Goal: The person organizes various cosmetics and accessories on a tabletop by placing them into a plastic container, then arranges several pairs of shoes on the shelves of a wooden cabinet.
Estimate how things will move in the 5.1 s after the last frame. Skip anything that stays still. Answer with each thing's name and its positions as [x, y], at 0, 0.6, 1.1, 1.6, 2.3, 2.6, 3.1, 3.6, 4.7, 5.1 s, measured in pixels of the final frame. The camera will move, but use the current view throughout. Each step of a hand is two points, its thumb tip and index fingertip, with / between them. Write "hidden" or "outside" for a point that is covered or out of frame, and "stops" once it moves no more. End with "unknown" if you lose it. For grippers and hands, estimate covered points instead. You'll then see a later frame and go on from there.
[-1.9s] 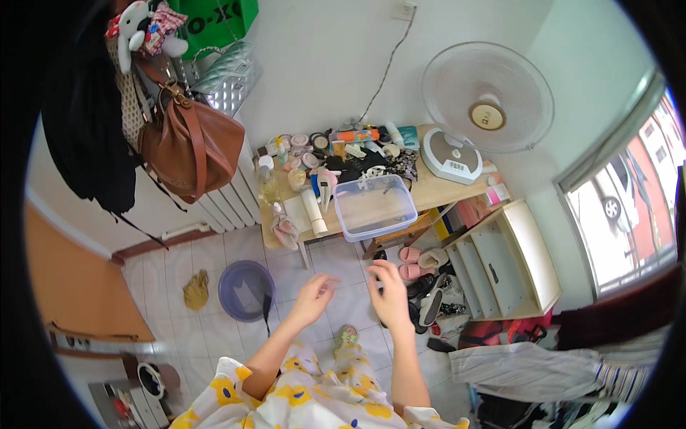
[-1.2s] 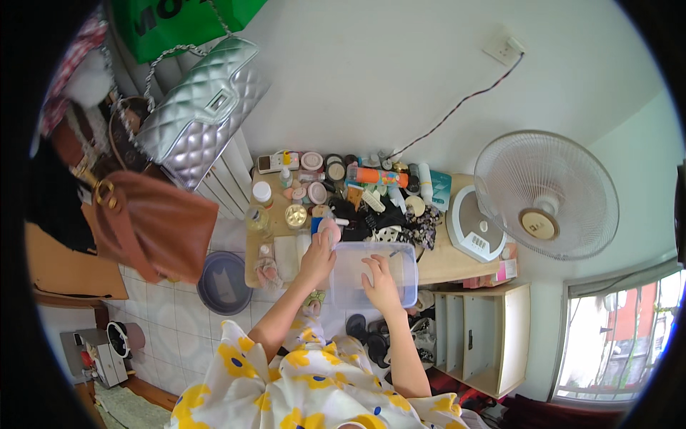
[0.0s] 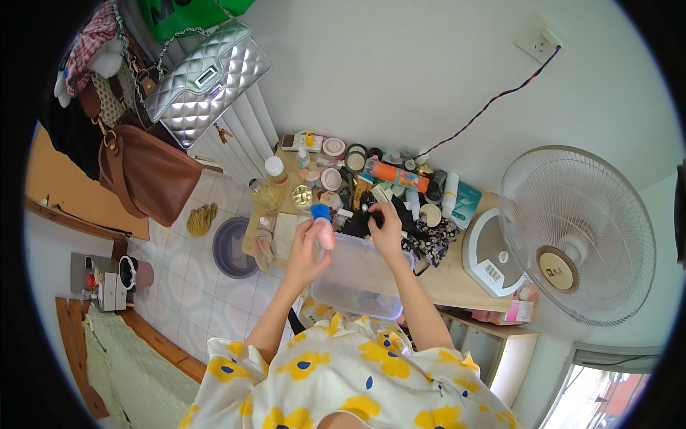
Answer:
pink bottle with blue piece: [323, 231] [355, 290] [343, 289] stops
small black brush: [375, 219] [367, 294] stops
amber cosmetic tube: [361, 190] [361, 190] [361, 190] [368, 196] [342, 203] [349, 247] [355, 259] [362, 272] stops
cream hair claw clip: [382, 195] [382, 195] [384, 197] [383, 201] [401, 234] [386, 273] [373, 289] stops
small clear bottle with white cap: hidden hidden hidden hidden hidden hidden hidden [357, 212] [353, 215] [340, 215]
left hand: [326, 250]/[317, 222] [346, 297]/[362, 283] [354, 216]/[356, 199] [369, 211]/[356, 195] [341, 206]/[340, 200] [346, 250]/[340, 243] [351, 280]/[357, 271] [355, 228]/[361, 216] [347, 227]/[353, 223] [339, 213]/[344, 205]
right hand: [372, 220]/[374, 212] [374, 291]/[371, 285] [388, 215]/[390, 200] [379, 214]/[387, 193] [394, 245]/[407, 227] [390, 286]/[390, 267] [383, 294]/[377, 279] [381, 231]/[381, 215] [404, 224]/[410, 213] [416, 231]/[420, 216]

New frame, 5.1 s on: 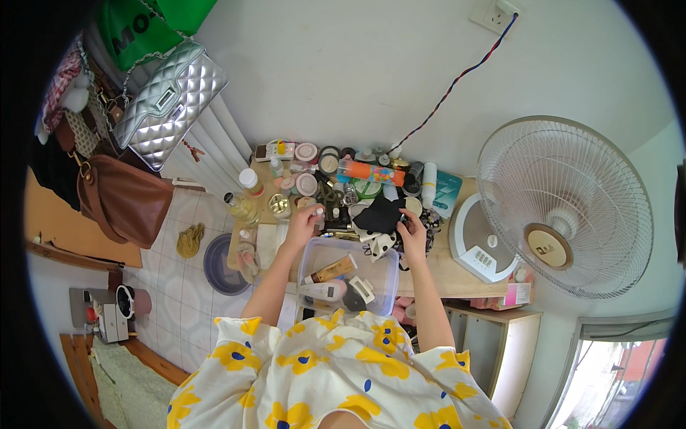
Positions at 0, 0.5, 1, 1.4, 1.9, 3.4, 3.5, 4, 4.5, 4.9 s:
black and polka-dot fabric bow: [378, 221] [364, 281] [363, 289] [362, 290] [366, 286] stops
small clear bottle with white cap: [319, 219] [322, 243] [334, 264] hidden hidden [323, 258] stops
small dark makeup bottle: hidden hidden hidden hidden hidden [332, 209] [332, 210] [332, 238] [340, 269] [337, 266]
black lipstick tube: hidden hidden hidden hidden hidden [389, 233] [389, 233] [379, 255] [362, 269] [359, 272]
left hand: [318, 217]/[322, 209] [317, 233]/[319, 223] [333, 267]/[341, 257] [330, 273]/[336, 262] [338, 239]/[345, 223] [333, 232]/[336, 223] [334, 232]/[336, 223] [334, 246]/[335, 235] [339, 275]/[343, 266] [332, 272]/[337, 264]
right hand: [397, 226]/[399, 210] [378, 280]/[375, 259] [372, 293]/[365, 282] [368, 289]/[363, 277] [378, 237]/[375, 229] [384, 235]/[393, 228] [385, 235]/[394, 228] [376, 260]/[380, 249] [368, 274]/[368, 267] [369, 275]/[367, 271]

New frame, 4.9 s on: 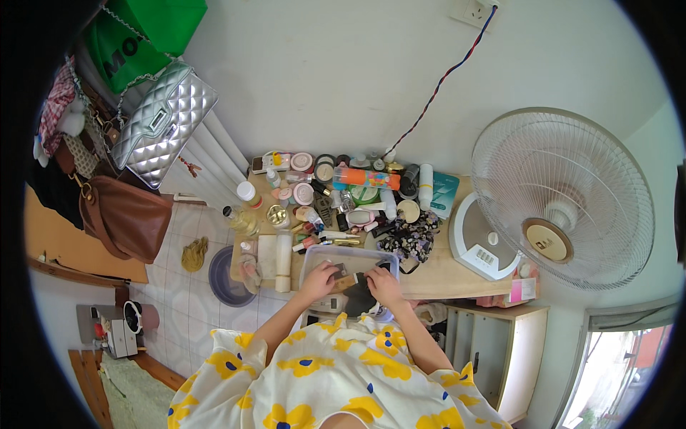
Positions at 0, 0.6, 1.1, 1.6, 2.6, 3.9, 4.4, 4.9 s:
small pink bottle with white cap: [307, 243] [308, 235] [309, 229] [308, 230] [307, 234] hidden [335, 273] [335, 273]
small white tube: [334, 235] [334, 234] [333, 235] [335, 235] [353, 232] [359, 284] stops
left hand: [334, 279]/[338, 270] [313, 239]/[317, 233] [312, 245]/[314, 240] [312, 245]/[313, 240] [308, 244]/[311, 227] [332, 284]/[338, 267] [313, 238]/[314, 233] [323, 244]/[323, 247]
right hand: [370, 280]/[368, 276] [347, 239]/[343, 232] [338, 244]/[335, 232] [345, 243]/[343, 234] [361, 240]/[363, 230] [363, 282]/[358, 271] [350, 240]/[347, 233] [345, 243]/[348, 241]

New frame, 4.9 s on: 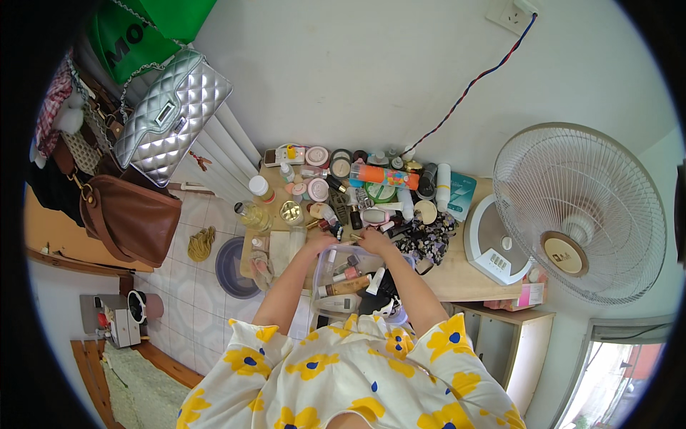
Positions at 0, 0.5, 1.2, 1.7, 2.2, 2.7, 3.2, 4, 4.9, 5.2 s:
slim pink lip gloss: hidden [340, 239] [341, 225] [353, 262] stops
gold cosmetic tube: [358, 237] [356, 237] [364, 223] [382, 257] [372, 265] hidden hidden hidden hidden hidden
left hand: [335, 241]/[335, 243] [344, 245]/[344, 243] [335, 233]/[338, 224] [344, 267]/[349, 259] [344, 265]/[351, 256] [322, 233]/[324, 217] [329, 234]/[324, 204] [331, 240]/[328, 208] [336, 244]/[332, 221] [338, 244]/[332, 221]
right hand: [358, 240]/[361, 238] [357, 242]/[362, 239] [364, 232]/[366, 229] [382, 266]/[383, 261] [376, 269]/[377, 260] [372, 253]/[371, 246] [348, 239]/[341, 216] [350, 240]/[343, 217] [353, 239]/[348, 227] [350, 236]/[348, 228]

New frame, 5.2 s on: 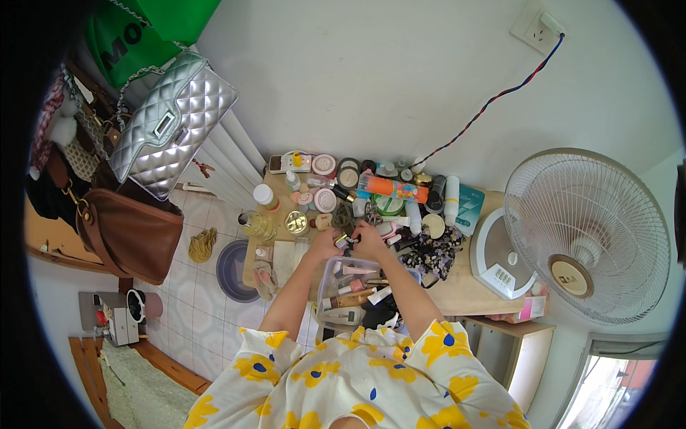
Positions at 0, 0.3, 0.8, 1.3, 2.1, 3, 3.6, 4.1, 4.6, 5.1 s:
small glass bottle with gold collar: [341, 241] [340, 241] [339, 231] [347, 265] [351, 279] hidden hidden hidden hidden hidden
olive hair claw clip: [343, 218] [343, 218] [352, 219] [370, 260] [373, 279] stops
small peach makeup case: [324, 222] [324, 222] [324, 222] [324, 222] [324, 222] [323, 218] hidden hidden hidden [342, 234]
left hand: [342, 255]/[337, 231] [343, 255]/[337, 233] [342, 244]/[337, 221] [346, 280]/[349, 254] [348, 289]/[357, 262] [329, 236]/[335, 216] [333, 240]/[334, 220] [355, 250]/[351, 231] [353, 255]/[354, 241] [344, 247]/[347, 230]
right hand: [355, 246]/[353, 239] [356, 243]/[353, 238] [363, 240]/[363, 233] [396, 283]/[392, 275] [391, 278]/[384, 272] [359, 246]/[363, 227] [360, 249]/[366, 230] [359, 252]/[366, 226] [357, 250]/[366, 234] [365, 253]/[373, 239]

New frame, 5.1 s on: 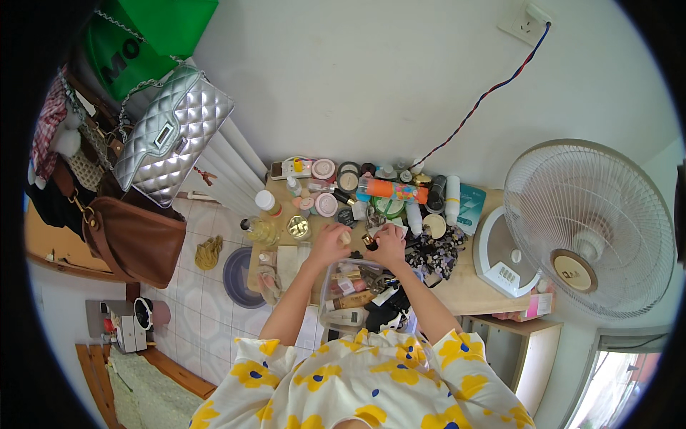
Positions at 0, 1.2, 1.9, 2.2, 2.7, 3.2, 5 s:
pink and white oval bottle: [386, 232] hidden [389, 283] stops
rose-gold cosmetic tube: hidden [382, 242] [378, 242] [378, 249] [387, 257] [399, 268] hidden
left hand: [347, 250]/[349, 233] [356, 292]/[364, 274] [360, 252]/[362, 248] [362, 254]/[364, 254] [359, 251]/[363, 248] [357, 267]/[359, 261] [371, 237]/[375, 220]
right hand: [368, 255]/[376, 241] [375, 306]/[375, 286] [385, 248]/[380, 237] [382, 246]/[377, 242] [389, 250]/[382, 237] [395, 272]/[403, 263] [388, 246]/[383, 240]

